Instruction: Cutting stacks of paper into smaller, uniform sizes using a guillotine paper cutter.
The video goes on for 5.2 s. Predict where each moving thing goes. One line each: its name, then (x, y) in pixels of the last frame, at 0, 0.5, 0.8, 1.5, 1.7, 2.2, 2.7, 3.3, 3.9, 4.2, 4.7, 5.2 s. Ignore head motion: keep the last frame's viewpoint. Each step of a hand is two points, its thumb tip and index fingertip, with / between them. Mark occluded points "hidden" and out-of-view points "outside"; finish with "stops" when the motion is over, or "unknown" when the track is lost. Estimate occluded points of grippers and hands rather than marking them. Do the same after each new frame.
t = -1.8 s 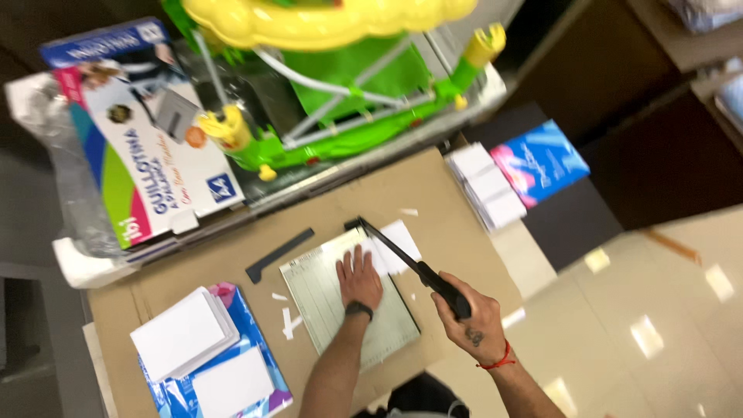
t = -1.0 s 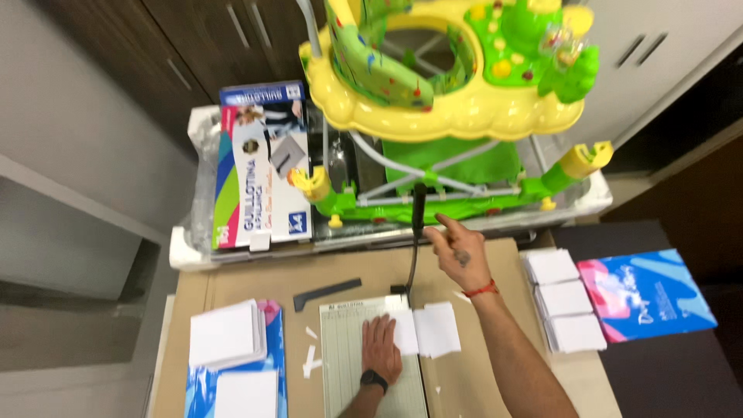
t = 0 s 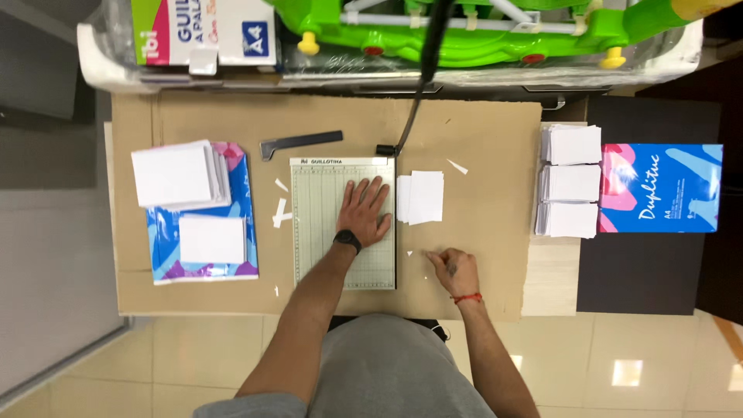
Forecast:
thin bunch of white paper sheets: hidden hidden hidden (199, 231) (201, 229) (198, 231) (204, 229) (203, 229) (202, 228) (202, 229) (212, 215) (291, 242)
left hand: (391, 214)/(390, 185) (343, 255)/(340, 234) (267, 297)/(270, 287) (226, 303)/(228, 293) (228, 301)/(230, 291) (229, 301)/(230, 292) (231, 300)/(233, 291) (235, 299)/(238, 292) (232, 301)/(235, 292) (231, 302)/(235, 293) (226, 301)/(229, 291) (263, 249)/(270, 242)
right hand: (431, 253)/(438, 260) (364, 265)/(375, 271) (263, 268)/(266, 256) (221, 259)/(213, 231) (224, 251)/(211, 230) (217, 253)/(205, 231) (224, 255)/(209, 226) (220, 253)/(209, 224) (219, 251)/(207, 223) (221, 257)/(206, 223) (228, 227)/(227, 219) (289, 249)/(292, 235)

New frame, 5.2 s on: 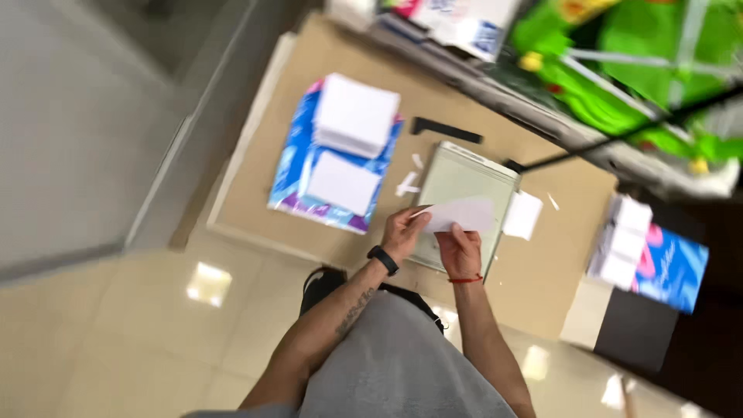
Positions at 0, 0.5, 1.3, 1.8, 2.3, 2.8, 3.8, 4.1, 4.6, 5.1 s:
black guillotine blade lever: (650, 125) (650, 125) (650, 125) (650, 125) (650, 125) (650, 125) (650, 125) (650, 125) (600, 236) (500, 260)
thin bunch of white paper sheets: (457, 215) (475, 234) (514, 222) (525, 208) (529, 205) (527, 204) (530, 208) (538, 207) (533, 203) (526, 202)
left hand: (429, 212)/(432, 208) (456, 227)/(461, 224) (482, 213)/(483, 198) (502, 216)/(510, 202) (504, 215)/(509, 200) (504, 215)/(508, 199) (513, 215)/(516, 200) (518, 215)/(523, 199) stops
right hand: (450, 220)/(456, 209) (478, 242)/(480, 234) (520, 224)/(519, 228) (526, 205)/(524, 209) (529, 202)/(528, 206) (529, 202)/(526, 206) (532, 206)/(532, 209) (671, 130)/(705, 118) (641, 255)/(644, 262) (499, 324)/(505, 321)

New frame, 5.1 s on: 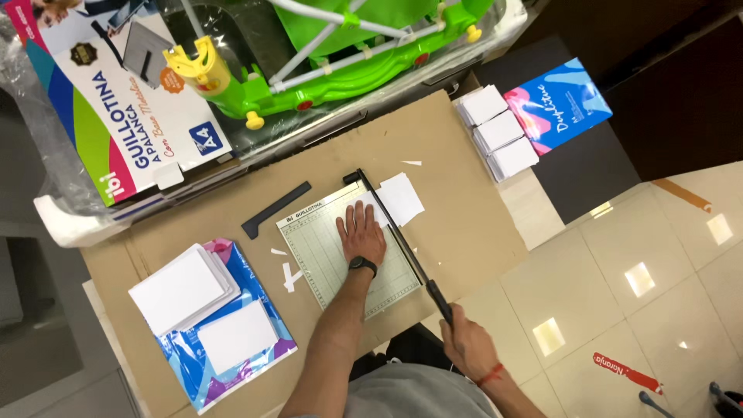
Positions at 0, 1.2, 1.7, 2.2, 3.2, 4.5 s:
black guillotine blade lever: (411, 258) (370, 118) stops
thin bunch of white paper sheets: (371, 211) (367, 209) (394, 205) (398, 198) stops
left hand: (377, 223)/(370, 203) (376, 222)/(367, 206) (383, 228)/(374, 208) (379, 232)/(372, 209) (281, 394)/(282, 384) (275, 386)/(277, 375)
right hand: (442, 324)/(447, 313) (391, 171)/(391, 171) (403, 206)/(405, 206) (424, 256)/(433, 258) (255, 358)/(237, 339) (251, 353)/(226, 330)

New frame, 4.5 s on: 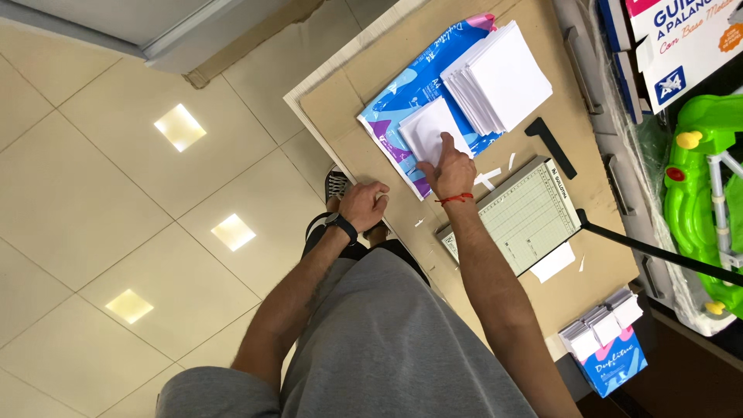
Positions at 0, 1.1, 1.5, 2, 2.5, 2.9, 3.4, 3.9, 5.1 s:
thin bunch of white paper sheets: (435, 134) (436, 132) (436, 132) (525, 212) (522, 272) (521, 282) (545, 276) (569, 269) (577, 271)
left hand: (384, 195)/(389, 190) (385, 195)/(388, 190) (385, 196)/(389, 190) (492, 218)/(492, 210) (495, 246)/(501, 248) (503, 254)/(506, 252) (529, 260)/(538, 245) (536, 256)/(546, 248) (538, 257)/(548, 249)
right hand: (420, 166)/(442, 136) (417, 164)/(444, 131) (434, 160)/(442, 134) (508, 221)/(516, 212) (506, 270)/(518, 268) (512, 278)/(516, 277) (538, 271)/(536, 273) (557, 258)/(555, 261) (568, 262)/(565, 262)

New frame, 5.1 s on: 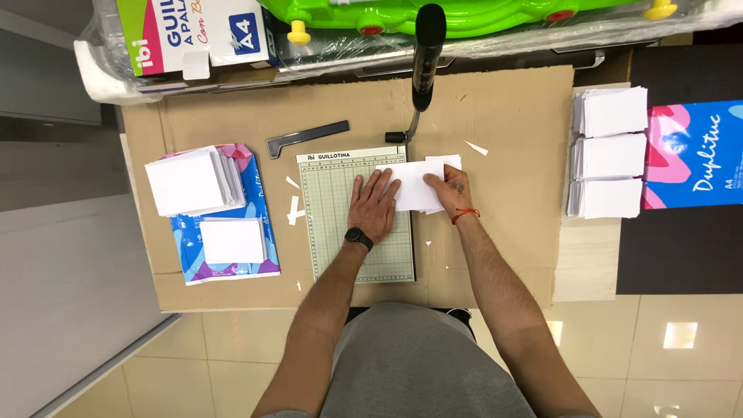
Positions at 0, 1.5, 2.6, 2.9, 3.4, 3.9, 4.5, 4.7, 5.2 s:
black guillotine blade lever: (424, 81) (417, 250) (452, 88) stops
thin bunch of white paper sheets: (410, 186) (404, 189) (395, 195) (401, 190) (442, 187) stops
left hand: (395, 199)/(401, 181) (396, 203)/(402, 182) (394, 207)/(396, 185) (401, 208)/(407, 185) (404, 206)/(406, 183) (386, 226)/(379, 198) (266, 314)/(254, 299) (256, 311)/(247, 296) (246, 305)/(242, 292)
right hand: (419, 174)/(422, 174) (409, 333)/(425, 311) (419, 143)/(447, 101) (418, 206)/(421, 199) (452, 205)/(465, 202) (399, 242)/(404, 239) (251, 262)/(245, 246) (249, 264)/(236, 241) (252, 258)/(237, 232)

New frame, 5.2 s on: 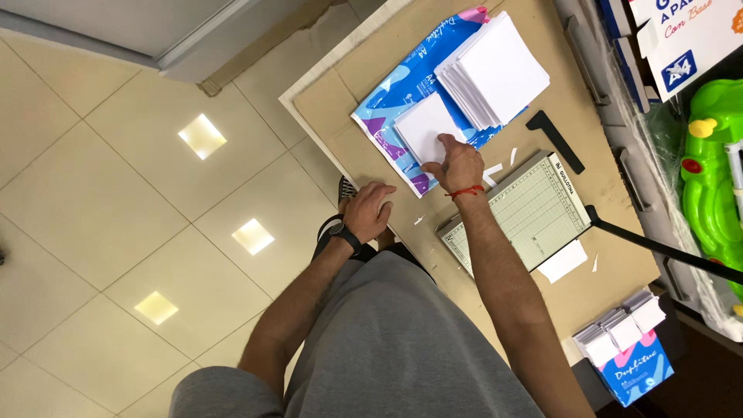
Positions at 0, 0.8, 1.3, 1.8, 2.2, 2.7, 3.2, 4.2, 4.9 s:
thin bunch of white paper sheets: (431, 129) (463, 126) (521, 244) (511, 253) (512, 263) (545, 263) (565, 256) stops
left hand: (388, 199)/(396, 186) (398, 196)/(404, 185) (504, 230)/(505, 224) (503, 244)/(511, 245) (506, 250)/(511, 248) (532, 248)/(539, 229) (544, 251)/(560, 242) stops
right hand: (424, 168)/(439, 138) (470, 144)/(470, 145) (515, 249)/(529, 248) (514, 259)/(523, 255) (524, 272)/(528, 269) (555, 266)/(553, 269) (573, 253)/(573, 254) (583, 255)/(581, 253) (593, 258)/(601, 258)

